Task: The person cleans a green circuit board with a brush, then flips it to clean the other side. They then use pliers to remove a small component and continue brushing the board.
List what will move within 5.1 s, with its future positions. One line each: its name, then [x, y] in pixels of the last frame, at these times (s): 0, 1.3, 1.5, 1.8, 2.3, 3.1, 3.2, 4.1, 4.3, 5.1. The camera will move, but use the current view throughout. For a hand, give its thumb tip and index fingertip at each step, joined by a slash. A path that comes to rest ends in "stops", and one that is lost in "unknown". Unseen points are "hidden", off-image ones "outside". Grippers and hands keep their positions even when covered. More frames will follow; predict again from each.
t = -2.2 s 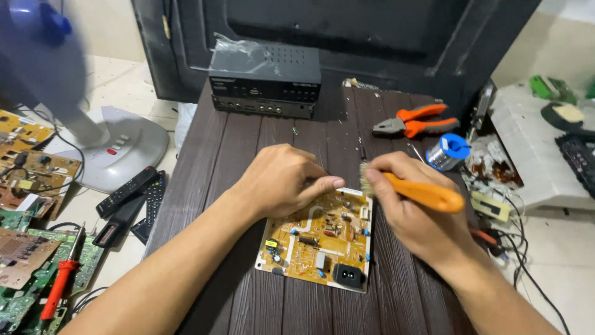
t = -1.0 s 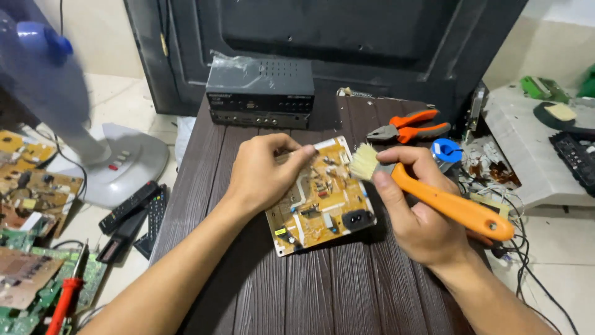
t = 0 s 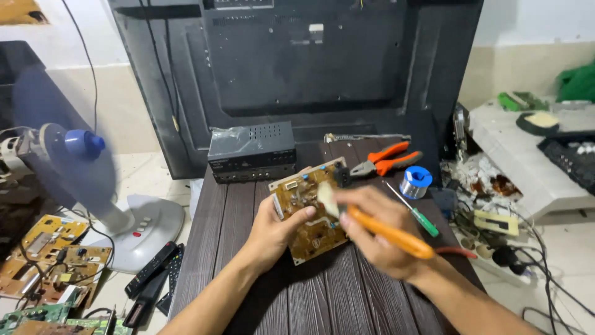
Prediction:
yellow and green circuit board: [314, 210] [305, 209] [306, 209] [303, 208] [304, 217] [303, 221] [302, 216] [292, 205] [290, 200] [288, 200]
orange-handled paintbrush: [374, 224] [384, 229] [368, 228] [368, 244] [401, 216] [395, 216] [381, 218] [375, 224] [365, 228] [321, 290]
left hand: [313, 210]/[308, 173] [297, 210]/[300, 171] [297, 211]/[301, 172] [300, 210]/[298, 173] [297, 215]/[303, 184] [299, 216]/[306, 189] [296, 213]/[302, 186] [285, 199]/[283, 169] [281, 195]/[273, 162] [279, 195]/[266, 161]
right hand: [344, 219]/[334, 202] [351, 216]/[344, 211] [349, 220]/[342, 219] [341, 236]/[329, 235] [363, 205]/[356, 198] [358, 203]/[354, 196] [353, 221]/[348, 220] [345, 216]/[342, 217] [333, 222]/[336, 221] [294, 301]/[292, 273]

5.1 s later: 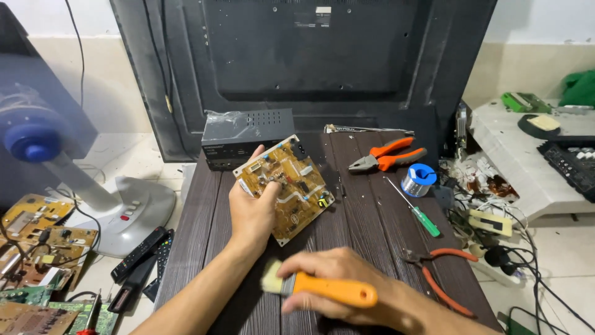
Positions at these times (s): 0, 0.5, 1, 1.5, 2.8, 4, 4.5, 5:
yellow and green circuit board: [285, 189] [291, 192] [302, 198] [319, 204] [315, 212] [313, 205] [310, 205] [308, 201]
orange-handled paintbrush: [318, 287] [334, 272] [332, 280] [335, 264] [379, 225] [358, 258] [365, 243] [346, 261]
left hand: [275, 184]/[263, 147] [281, 187]/[274, 149] [290, 185]/[286, 147] [261, 191]/[311, 161] [298, 191]/[306, 166] [309, 194]/[304, 169] [306, 192]/[304, 170] [311, 187]/[296, 182]
right hand: [289, 298]/[287, 267] [300, 278]/[296, 252] [300, 269]/[292, 253] [301, 257]/[295, 245] [335, 216]/[339, 204] [331, 239]/[331, 247] [331, 232]/[327, 223] [313, 250]/[310, 239]

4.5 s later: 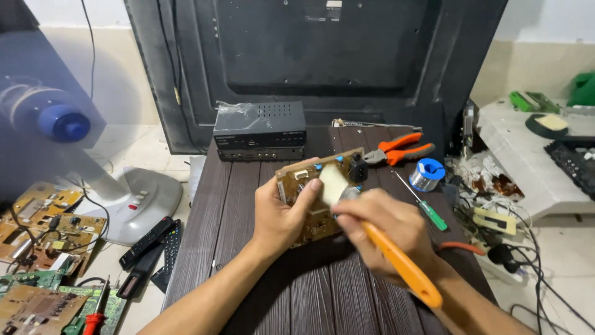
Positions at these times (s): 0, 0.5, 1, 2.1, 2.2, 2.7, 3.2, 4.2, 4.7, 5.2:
yellow and green circuit board: [322, 197] [318, 195] [320, 207] [325, 209] [326, 207] [331, 203] [328, 198] [326, 202] [340, 180] [341, 176]
orange-handled paintbrush: [377, 234] [355, 253] [367, 251] [411, 228] [412, 228] [410, 224] [400, 230] [400, 231] [404, 229] [389, 236]
left hand: [318, 184]/[316, 163] [322, 181]/[307, 175] [331, 191]/[313, 188] [330, 193]/[312, 193] [330, 194]/[311, 193] [329, 205]/[318, 193] [327, 202]/[314, 193] [336, 209]/[320, 201] [342, 182]/[335, 175] [341, 178]/[333, 174]
right hand: [343, 223]/[339, 214] [323, 241]/[320, 230] [337, 243]/[334, 218] [384, 222]/[372, 219] [382, 221]/[368, 219] [382, 217]/[369, 212] [372, 220]/[359, 214] [373, 220]/[361, 217] [381, 205]/[368, 197] [370, 215]/[365, 203]

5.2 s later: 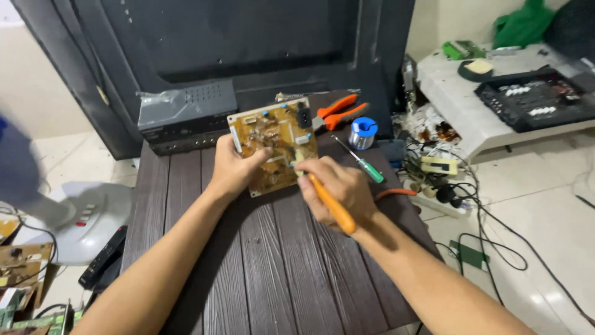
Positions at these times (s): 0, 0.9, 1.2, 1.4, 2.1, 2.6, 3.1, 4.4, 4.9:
yellow and green circuit board: [275, 146] [280, 150] [279, 150] [278, 151] [276, 151] [281, 151] [282, 152] [279, 150] [303, 160]
orange-handled paintbrush: [323, 194] [349, 197] [331, 188] [333, 197] [319, 186] [325, 198] [332, 193] [304, 236] [299, 240]
left hand: [275, 148]/[267, 146] [276, 142]/[277, 140] [276, 143]/[278, 141] [275, 144]/[276, 141] [274, 145]/[276, 140] [277, 145]/[279, 143] [277, 146]/[280, 141] [285, 158]/[281, 154] [296, 167]/[301, 158]
right hand: [302, 178]/[295, 168] [324, 201]/[317, 174] [315, 193]/[306, 166] [311, 197]/[303, 182] [297, 186]/[291, 175] [313, 200]/[310, 197] [318, 188]/[314, 186] [314, 244]/[295, 246] [363, 199]/[361, 201]

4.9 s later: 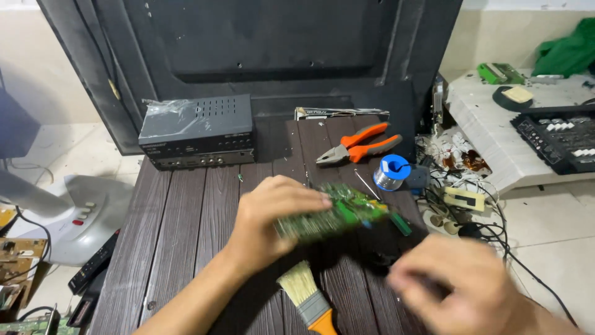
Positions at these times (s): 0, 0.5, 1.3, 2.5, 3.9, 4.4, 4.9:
yellow and green circuit board: [330, 212] [346, 241] [352, 241] [342, 222] stops
left hand: [321, 220]/[327, 209] [352, 259]/[354, 262] [344, 259]/[357, 259] [340, 225]/[325, 187] [339, 226]/[322, 179] [336, 225]/[322, 182] [332, 220]/[321, 181]
right hand: [400, 270]/[396, 273] [410, 278]/[405, 241] [412, 312]/[417, 253] [398, 214]/[386, 213] [391, 217]/[396, 190] [392, 218]/[397, 189] [391, 223]/[397, 188]

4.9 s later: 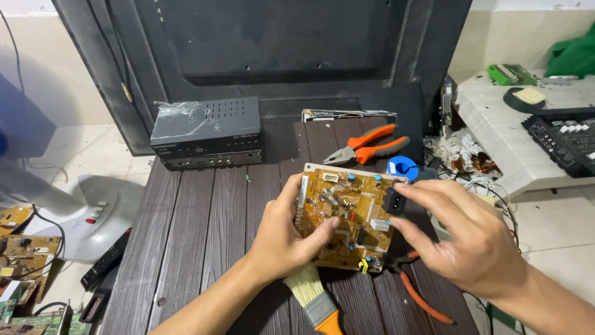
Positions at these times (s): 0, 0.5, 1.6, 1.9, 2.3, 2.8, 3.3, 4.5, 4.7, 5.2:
yellow and green circuit board: [347, 218] [329, 199] [331, 201] [329, 202] [327, 201] stops
small red-handled cutting pliers: [411, 276] [406, 275] [388, 261] [376, 255] [365, 245] [364, 247] [365, 246] [371, 251] [368, 251] [365, 250]
left hand: [336, 218]/[325, 180] [322, 197]/[305, 167] [324, 196]/[306, 170] [324, 196]/[304, 170] [322, 196]/[304, 171] [322, 196]/[303, 168] [321, 195]/[300, 171] stops
right hand: [396, 222]/[401, 187] [384, 283]/[394, 261] [379, 257]/[390, 242] [371, 250]/[381, 239] [373, 239]/[383, 260] [369, 247]/[385, 253] [368, 246]/[389, 256] [364, 251]/[375, 240] [360, 254]/[373, 240] [355, 252]/[375, 249]

